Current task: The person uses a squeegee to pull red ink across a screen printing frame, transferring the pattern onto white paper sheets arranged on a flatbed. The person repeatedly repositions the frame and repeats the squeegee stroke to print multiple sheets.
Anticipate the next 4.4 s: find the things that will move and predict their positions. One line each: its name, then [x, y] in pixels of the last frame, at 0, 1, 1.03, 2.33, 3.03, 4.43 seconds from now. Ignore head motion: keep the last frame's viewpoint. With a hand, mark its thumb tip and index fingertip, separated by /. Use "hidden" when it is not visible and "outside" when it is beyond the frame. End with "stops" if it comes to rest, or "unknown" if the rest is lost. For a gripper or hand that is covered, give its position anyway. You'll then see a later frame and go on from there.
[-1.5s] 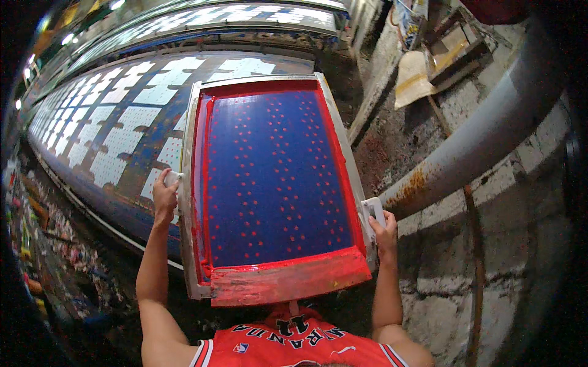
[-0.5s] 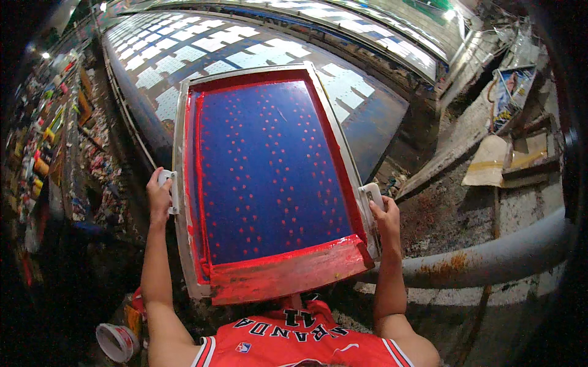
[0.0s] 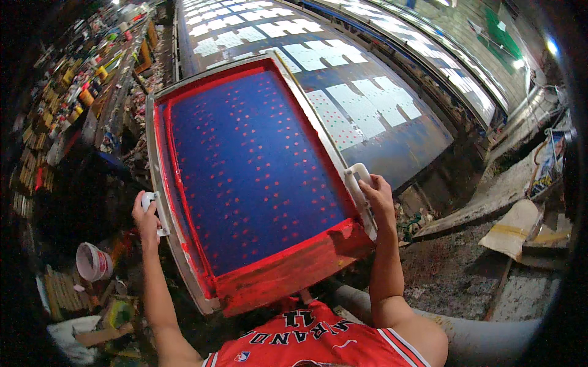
blue mesh screen printing frame: [250, 171] [197, 181] [197, 179] [284, 133] [309, 123] [442, 109]
red-stained wooden squeegee: [296, 272] [258, 267] [258, 265] [345, 211] [358, 206] [456, 164]
left hand: [153, 202]/[146, 190] [122, 232]/[115, 226] [121, 231]/[115, 225] [179, 192]/[168, 186] [197, 168]/[187, 162] [382, 87]/[372, 80]
right hand: [359, 182]/[365, 177] [294, 170]/[306, 161] [293, 168]/[306, 159] [366, 134]/[369, 129] [387, 135]/[390, 131] [476, 141]/[476, 141]

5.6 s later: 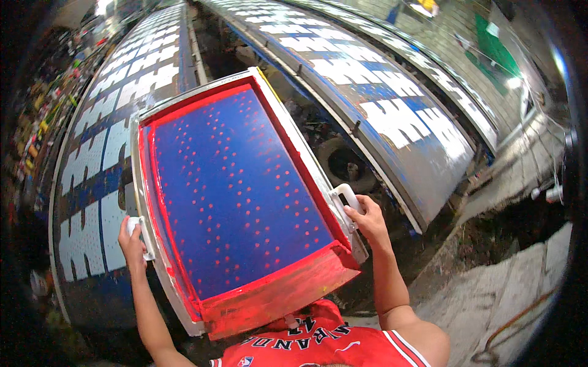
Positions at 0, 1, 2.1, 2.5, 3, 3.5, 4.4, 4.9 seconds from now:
blue mesh screen printing frame: [237, 191] [244, 188] [169, 273] [153, 268] [147, 235] [152, 220] [155, 215] [154, 214]
red-stained wooden squeegee: [283, 296] [340, 239] [265, 244] [241, 236] [227, 211] [227, 197] stops
left hand: [137, 225]/[131, 216] [175, 291]/[159, 288] outside outside [184, 331]/[176, 338] [185, 312]/[176, 320] stops
right hand: [345, 208]/[354, 198] [331, 147]/[330, 136] [195, 187]/[187, 176] [175, 183]/[169, 176] [175, 160]/[175, 157] [178, 150]/[182, 149] [183, 148]/[184, 146] [181, 144]/[185, 143]

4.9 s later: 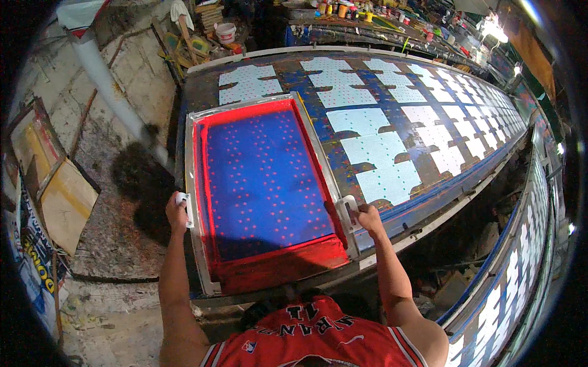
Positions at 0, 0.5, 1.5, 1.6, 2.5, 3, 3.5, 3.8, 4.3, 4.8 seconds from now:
blue mesh screen printing frame: [267, 185] [257, 177] [385, 270] [401, 286] outside outside outside outside outside outside
red-stained wooden squeegee: [284, 267] [272, 267] [302, 334] [309, 343] outside outside outside outside outside outside
left hand: [183, 202]/[176, 191] [169, 187]/[165, 176] [288, 183]/[292, 163] [312, 192]/[316, 171] [457, 287]/[464, 278] [476, 324]/[481, 319] outside outside outside outside
right hand: [351, 211]/[354, 216] [353, 210]/[355, 213] [415, 350]/[411, 350] [418, 361]/[414, 361] outside outside outside outside outside outside

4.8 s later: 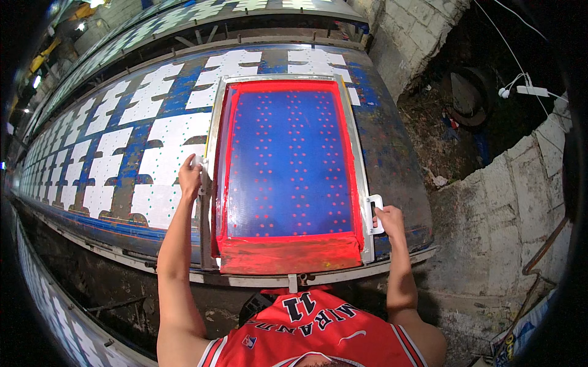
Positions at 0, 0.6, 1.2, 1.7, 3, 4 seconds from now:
red-stained wooden squeegee: [290, 257] [293, 257] [295, 256] [294, 257] [304, 253] [295, 122]
left hand: [199, 165]/[194, 155] [203, 167]/[198, 157] [204, 167]/[200, 158] [206, 167]/[204, 156] [205, 167]/[209, 155] [205, 173]/[202, 161]
right hand: [376, 208]/[377, 211] [377, 210]/[379, 211] [383, 208]/[386, 208] [317, 274]/[308, 258] [306, 263]/[308, 257] [296, 123]/[297, 119]

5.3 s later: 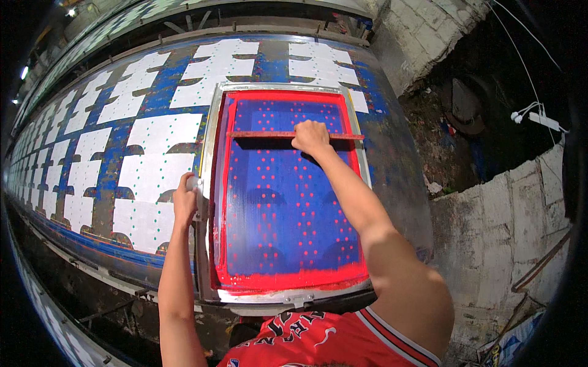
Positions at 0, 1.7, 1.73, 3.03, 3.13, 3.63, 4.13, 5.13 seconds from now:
blue mesh screen printing frame: [289, 186] [291, 194] [290, 193] [133, 159] [130, 161] [136, 170] [145, 182] [149, 189]
red-stained wooden squeegee: [297, 137] [295, 281] [295, 281] [150, 260] [145, 259] [149, 263] [157, 272] [165, 269]
left hand: [194, 190]/[192, 175] [195, 185]/[186, 178] [195, 185]/[186, 179] [80, 153]/[79, 149] [81, 156]/[80, 153] [86, 166]/[86, 164] [93, 178]/[90, 173] [103, 182]/[100, 170]
right hand: [301, 139]/[301, 135] [383, 227]/[381, 229] [382, 226]/[379, 230] [240, 207]/[242, 213] [228, 211]/[230, 216] [224, 220]/[230, 224] [225, 238]/[226, 243] [233, 238]/[243, 237]

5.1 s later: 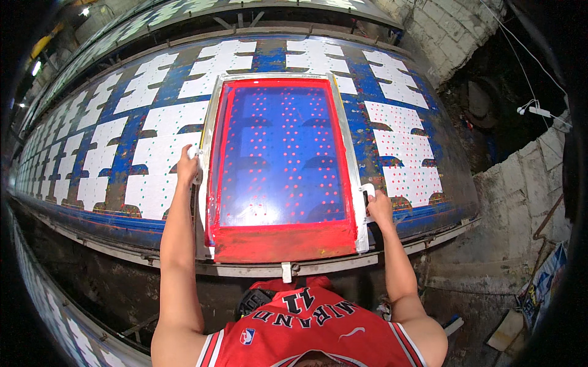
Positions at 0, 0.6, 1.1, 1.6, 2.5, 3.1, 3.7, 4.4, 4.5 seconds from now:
red-stained wooden squeegee: [286, 245] [289, 244] [292, 234] [295, 225] [294, 195] [287, 109] [286, 100] [285, 86] [286, 89]
right hand: [370, 196]/[374, 196] [303, 262]/[302, 242] [308, 249]/[300, 237] [297, 234]/[294, 226] [293, 198]/[293, 193] [286, 108]/[287, 104] [287, 97]/[288, 94] [286, 82]/[289, 81] [286, 85]/[289, 84]

